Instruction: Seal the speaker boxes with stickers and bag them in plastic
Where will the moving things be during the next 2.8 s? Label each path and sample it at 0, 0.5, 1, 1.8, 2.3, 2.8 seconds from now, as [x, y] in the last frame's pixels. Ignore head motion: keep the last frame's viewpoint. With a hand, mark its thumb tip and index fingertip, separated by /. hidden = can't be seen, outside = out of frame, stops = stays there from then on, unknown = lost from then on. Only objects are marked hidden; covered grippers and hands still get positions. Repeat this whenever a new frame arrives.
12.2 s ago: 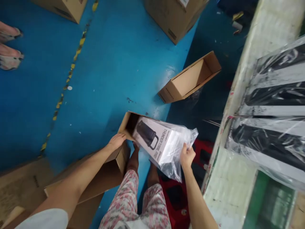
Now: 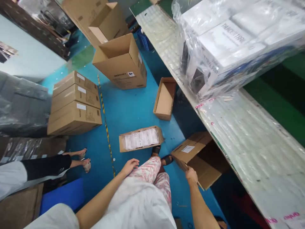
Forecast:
pair of bagged white speaker boxes: [150, 136] [144, 119] [138, 114] [128, 107] stops
pair of bagged white speaker boxes: [133, 141] [133, 130] [130, 127] [123, 121] stops
pair of bagged white speaker boxes: [234, 48] [234, 48] [234, 48] [226, 30] [238, 36] [244, 33]
narrow brown carton with white label: [141, 139] [138, 127] [134, 123] [128, 116] stops
narrow brown carton with white label: [200, 159] [198, 157] [180, 138] [168, 133] stops
left hand: [138, 161]/[138, 161] [146, 130]/[144, 127] unknown
right hand: [186, 170]/[186, 167] [181, 175]/[176, 168] [160, 149]/[158, 144] [258, 9]/outside [249, 19]/[247, 23] unknown

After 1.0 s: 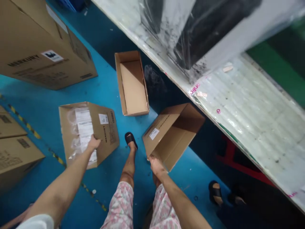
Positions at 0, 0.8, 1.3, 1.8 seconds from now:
pair of bagged white speaker boxes: [96, 130] [67, 126] stops
pair of bagged white speaker boxes: [90, 158] [67, 159] stops
pair of bagged white speaker boxes: [219, 32] [213, 38] [189, 35] [200, 32]
narrow brown carton with white label: [96, 146] [75, 142] stops
narrow brown carton with white label: [172, 137] [155, 136] stops

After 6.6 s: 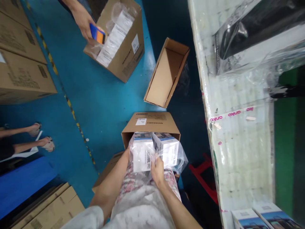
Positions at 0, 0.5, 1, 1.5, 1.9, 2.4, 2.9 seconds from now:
pair of bagged white speaker boxes: [155, 153] [170, 118] stops
pair of bagged white speaker boxes: [260, 38] [260, 38] [260, 38] outside [302, 27] [285, 24] [282, 34]
narrow brown carton with white label: [151, 127] [151, 127] [156, 119] [159, 118] stops
right hand: [153, 156]/[149, 157] [163, 123]/[163, 122] [182, 145]/[179, 142] unknown

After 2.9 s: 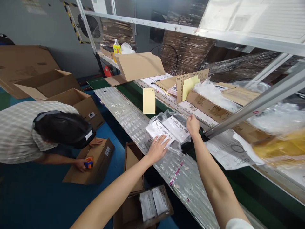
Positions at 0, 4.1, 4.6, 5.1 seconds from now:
pair of bagged white speaker boxes: [168, 132] outside outside outside
right hand: [190, 118]/[187, 118] outside outside outside

